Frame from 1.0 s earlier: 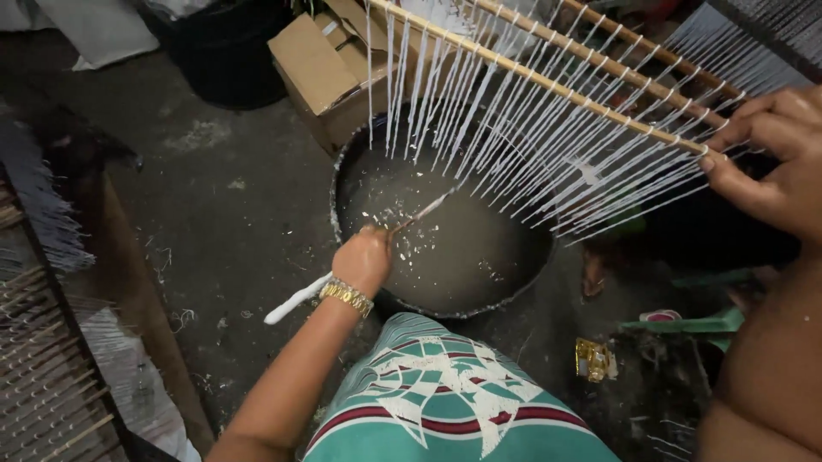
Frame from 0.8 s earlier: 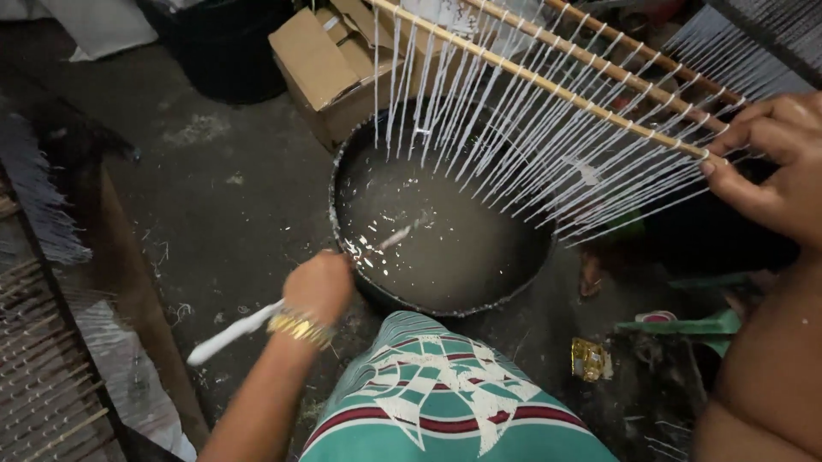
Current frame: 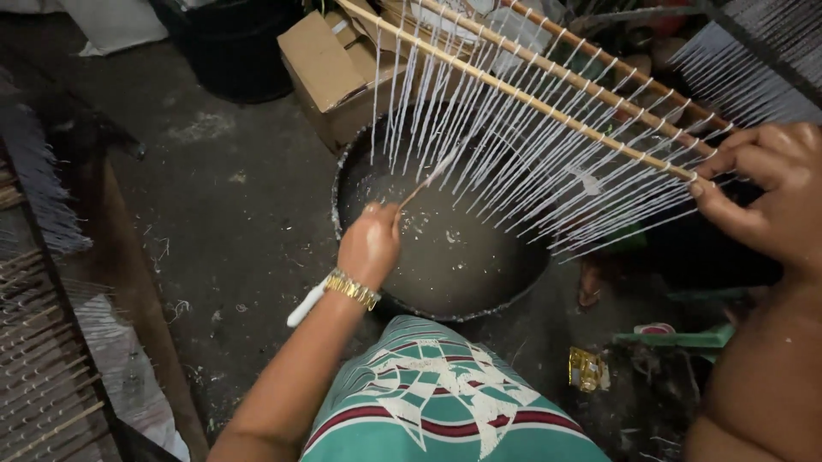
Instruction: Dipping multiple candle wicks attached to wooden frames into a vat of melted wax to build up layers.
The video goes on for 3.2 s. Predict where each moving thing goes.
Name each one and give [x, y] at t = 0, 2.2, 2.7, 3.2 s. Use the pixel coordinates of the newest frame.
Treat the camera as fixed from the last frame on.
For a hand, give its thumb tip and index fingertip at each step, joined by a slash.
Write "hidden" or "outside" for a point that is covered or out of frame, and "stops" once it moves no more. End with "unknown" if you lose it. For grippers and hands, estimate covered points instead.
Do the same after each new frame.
wax-coated wooden stick: [388, 218] [508, 255] [401, 233] [337, 235]
left hand: [394, 218]/[398, 214] [511, 253]/[513, 263] [394, 250]/[403, 229] [321, 277]/[320, 250]

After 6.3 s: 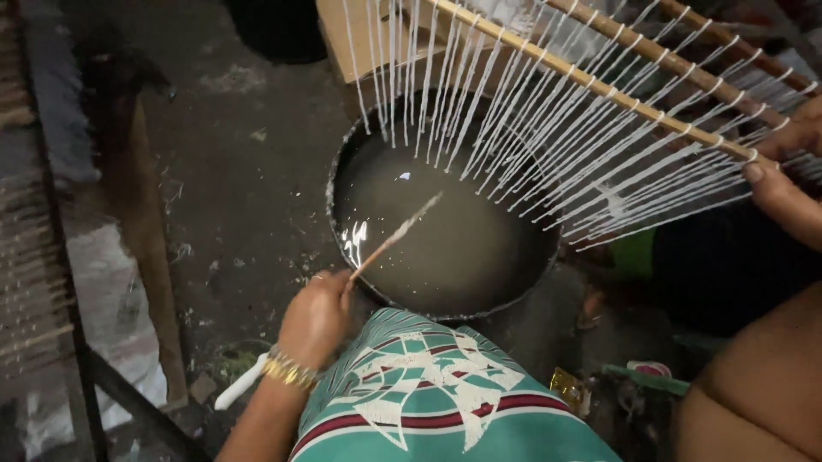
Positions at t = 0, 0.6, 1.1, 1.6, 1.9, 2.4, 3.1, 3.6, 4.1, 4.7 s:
wax-coated wooden stick: [349, 280] [299, 308] [172, 377] outside outside outside outside outside outside outside
bunch of three wooden rods with wicks: [604, 90] [431, 118] [174, 195] outside outside outside outside outside outside outside
left hand: [346, 288]/[352, 283] [280, 352]/[276, 324] [170, 399]/[167, 376] outside outside outside outside outside outside outside
right hand: [754, 166]/[761, 156] [627, 149]/[627, 143] [429, 181]/[429, 162] [59, 317]/[49, 298] outside outside [22, 416]/[31, 401] [52, 398]/[53, 386] [64, 388]/[66, 380] outside

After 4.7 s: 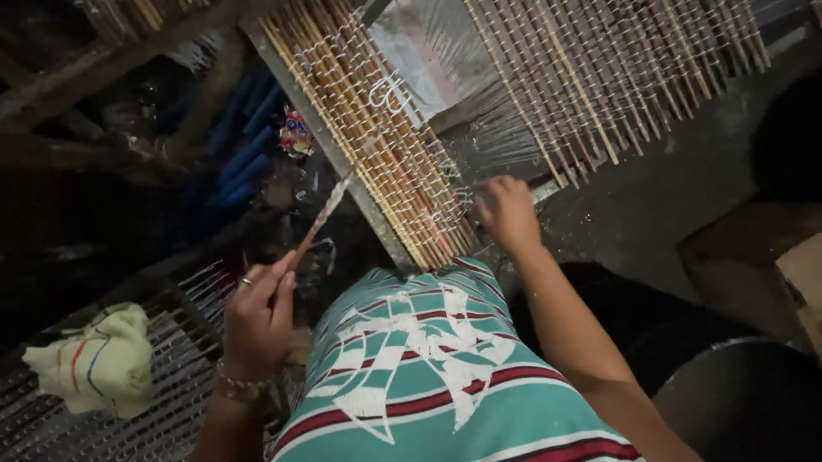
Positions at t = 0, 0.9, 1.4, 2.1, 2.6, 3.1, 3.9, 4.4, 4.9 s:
wax-coated wooden stick: [303, 248] [216, 286] [213, 271] [268, 239] [276, 241] [278, 243] [270, 243] stops
left hand: [290, 278]/[294, 254] [210, 323]/[208, 301] [203, 319]/[202, 294] [255, 264]/[259, 241] [261, 267]/[266, 242] [262, 268]/[268, 244] [255, 271]/[259, 247] stops
right hand: [478, 201]/[480, 188] [384, 99]/[381, 98] [446, 57]/[446, 58] [479, 211]/[480, 192] [472, 199]/[451, 170] [463, 206]/[448, 195] [456, 194]/[461, 192] [464, 207]/[461, 192] [461, 203]/[460, 192]

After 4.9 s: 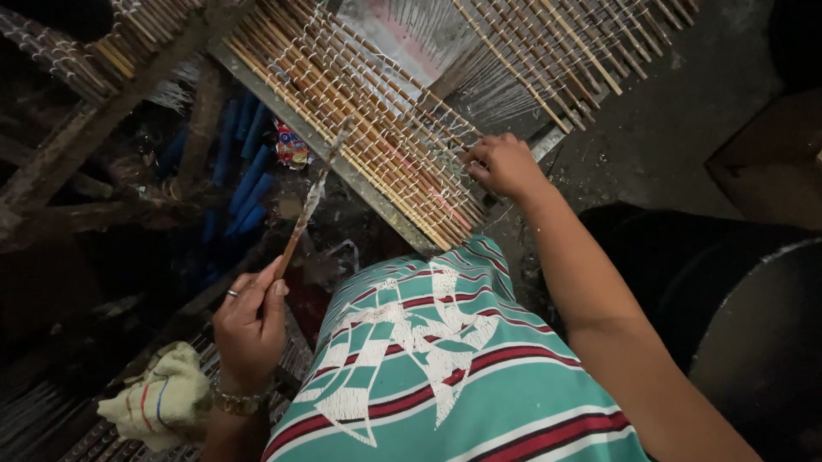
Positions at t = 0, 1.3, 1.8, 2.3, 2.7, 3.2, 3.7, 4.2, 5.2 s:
wax-coated wooden stick: [286, 257] [255, 188] [418, 141] [669, 255] outside outside outside outside outside
bunch of three wooden rods with wicks: [398, 90] [477, 36] [714, 99] outside outside outside outside outside outside
left hand: [281, 284]/[279, 260] [257, 231]/[264, 207] [394, 185]/[405, 166] [667, 276]/[698, 237] outside outside outside outside outside
right hand: [467, 172]/[464, 161] [538, 107]/[545, 116] unknown

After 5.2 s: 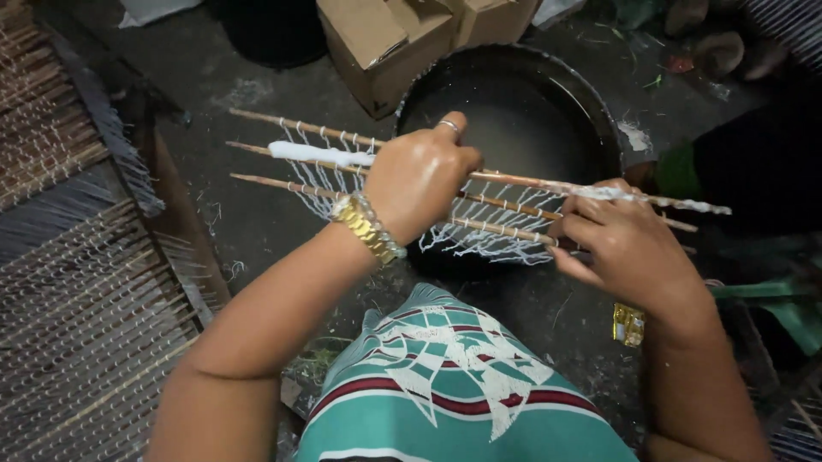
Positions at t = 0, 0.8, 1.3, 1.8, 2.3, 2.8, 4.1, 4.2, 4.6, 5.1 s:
wax-coated wooden stick: [495, 178] [377, 144] [375, 134] [340, 114] [322, 119] [336, 125] [341, 165] [328, 205] [355, 182] [349, 259]
bunch of three wooden rods with wicks: [456, 199] [442, 176] [444, 184] [445, 180] [453, 165] [456, 160] [477, 119] [482, 107] [482, 95] [488, 89]
left hand: [449, 166]/[460, 172] [344, 184]/[385, 134] [346, 164]/[365, 121] [312, 150]/[352, 88] [294, 162]/[322, 108] [304, 169]/[323, 113] [321, 190]/[344, 166] [311, 231]/[324, 215] [347, 202]/[347, 181] [341, 262]/[345, 265]
right hand: [553, 244]/[558, 234] [571, 242]/[572, 224] [569, 246]/[570, 231] [576, 243]/[575, 228] [588, 235]/[590, 219] [599, 235]/[598, 219] [604, 197]/[608, 192] [605, 185]/[614, 179] [607, 176]/[611, 165] [615, 170]/[625, 163]

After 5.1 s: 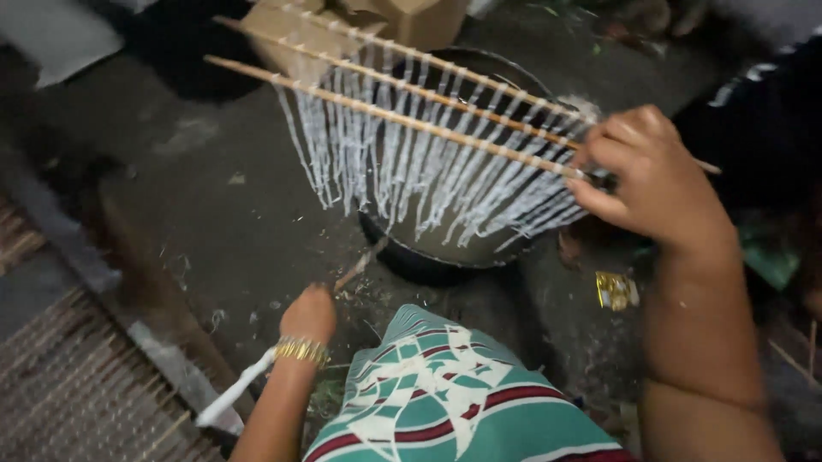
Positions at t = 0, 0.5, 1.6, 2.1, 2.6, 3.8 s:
wax-coated wooden stick: [327, 298] [415, 245] [498, 197] [364, 279] [354, 445] [359, 431]
bunch of three wooden rods with wicks: [430, 115] [492, 108] [511, 99] [494, 80] [455, 178] [474, 137]
left hand: [320, 303]/[325, 304] [404, 268]/[406, 242] [505, 206]/[496, 186] [367, 292]/[362, 278] [359, 433]/[354, 446] [362, 427]/[362, 436]
right hand: [571, 177]/[580, 169] [595, 170]/[601, 160] [602, 148]/[615, 139] [568, 120]/[569, 108] [500, 230]/[501, 223] [519, 175]/[523, 170]

